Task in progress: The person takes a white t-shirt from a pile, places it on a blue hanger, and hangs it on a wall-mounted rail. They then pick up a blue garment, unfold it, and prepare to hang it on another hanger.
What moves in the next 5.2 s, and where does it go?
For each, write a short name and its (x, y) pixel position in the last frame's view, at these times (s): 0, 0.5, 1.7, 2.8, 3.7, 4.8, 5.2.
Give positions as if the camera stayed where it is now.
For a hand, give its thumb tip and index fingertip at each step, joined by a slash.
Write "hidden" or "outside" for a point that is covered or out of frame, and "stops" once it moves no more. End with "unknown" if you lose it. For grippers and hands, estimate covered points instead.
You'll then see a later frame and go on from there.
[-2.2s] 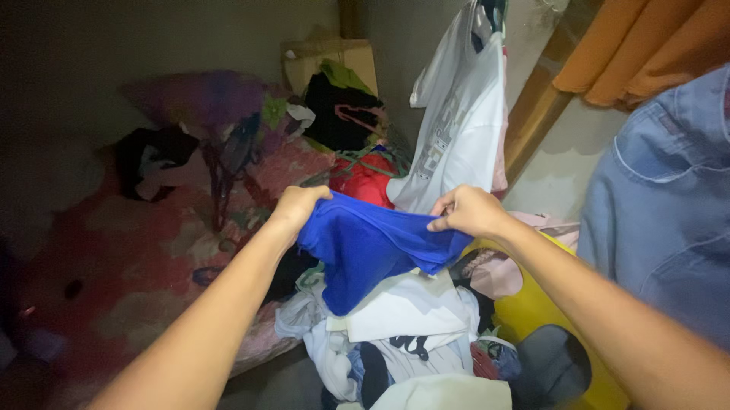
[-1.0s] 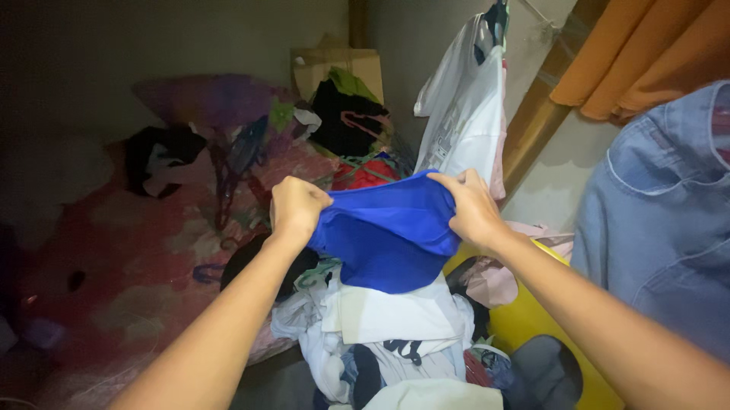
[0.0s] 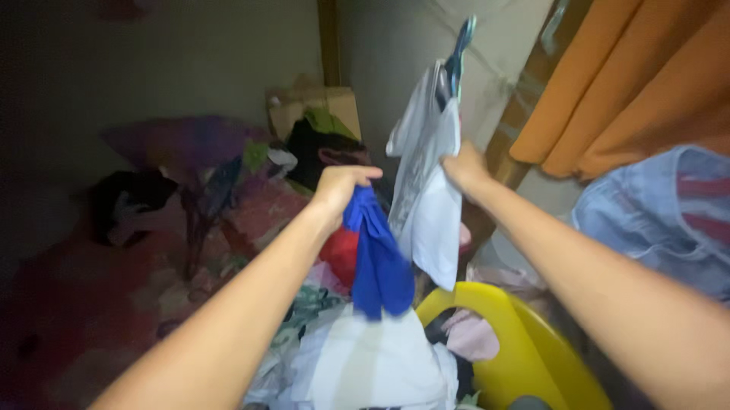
blue garment: (376, 256) (338, 212) (383, 180) (378, 208) (373, 313) (368, 263) (368, 257)
white and pink t-shirts on hangers: (430, 177) (384, 145) (401, 119) (387, 152) stops
left hand: (366, 186)/(381, 177) (344, 149)/(356, 142) (391, 129)/(394, 116) (389, 139)/(399, 129) (338, 292)/(351, 264) (367, 242)/(367, 212) (363, 250)/(361, 219)
right hand: (441, 156)/(451, 148) (406, 119)/(407, 106) (426, 103)/(422, 96) (382, 207)/(385, 192) (421, 295)/(415, 291) (406, 254)/(403, 258) (397, 259)/(397, 262)

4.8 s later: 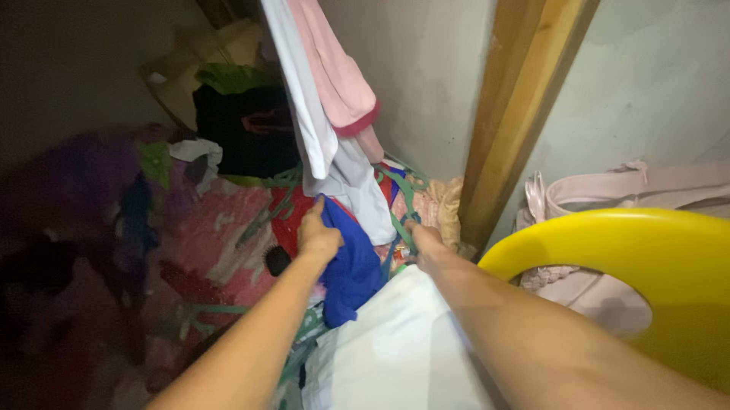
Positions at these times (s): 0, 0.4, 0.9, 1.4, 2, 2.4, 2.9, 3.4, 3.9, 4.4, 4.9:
blue garment: (350, 268) (346, 261) (343, 262) (331, 306) outside outside outside outside outside hidden outside
blue plastic hanger: hidden (403, 226) (407, 154) (423, 342) outside (617, 376) outside outside outside hidden (510, 212)
green plastic hanger: (403, 214) (395, 199) (386, 144) (360, 250) hidden hidden hidden hidden hidden hidden hidden
left hand: (337, 239)/(319, 195) (335, 254)/(314, 208) (334, 254)/(320, 208) (325, 231)/(334, 253) outside outside outside outside unknown
right hand: (404, 223)/(402, 228) (395, 233)/(396, 235) (400, 153)/(399, 158) (418, 285)/(409, 285) outside outside outside outside outside unknown

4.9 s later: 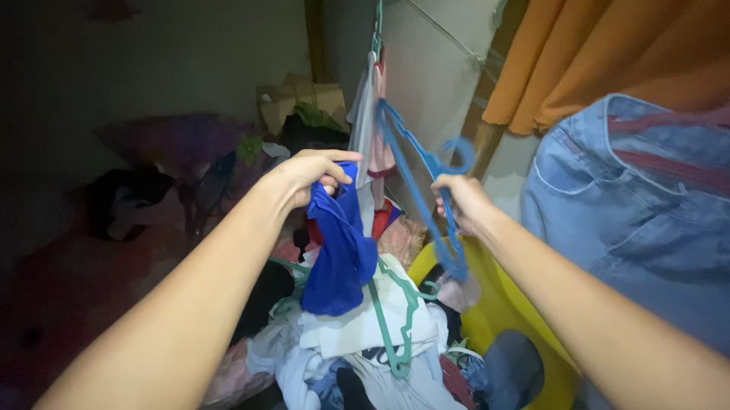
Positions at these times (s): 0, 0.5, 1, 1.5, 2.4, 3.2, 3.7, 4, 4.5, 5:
blue garment: (339, 245) (355, 221) (337, 234) (324, 240) (329, 254) (310, 269) (305, 269) (299, 280) (286, 277) (295, 276)
blue plastic hanger: (428, 188) (407, 245) (427, 222) (451, 207) (448, 244) (420, 229) (359, 164) (328, 190) (328, 216) (336, 210)
left hand: (342, 183)/(359, 158) (341, 154)/(356, 122) (270, 191)/(290, 153) (215, 192)/(219, 187) (272, 200)/(247, 173) (294, 181)/(285, 175) (288, 174)/(284, 170) (269, 194)/(278, 179) (281, 197)/(289, 193) (282, 214)/(287, 196)
right hand: (434, 189)/(435, 195) (384, 230)/(382, 218) (415, 197)/(416, 203) (427, 187)/(436, 187) (427, 227)/(437, 225) (416, 193)/(411, 202) (384, 180)/(384, 168) (360, 195)/(359, 189) (354, 208)/(347, 202) (361, 199)/(353, 192)

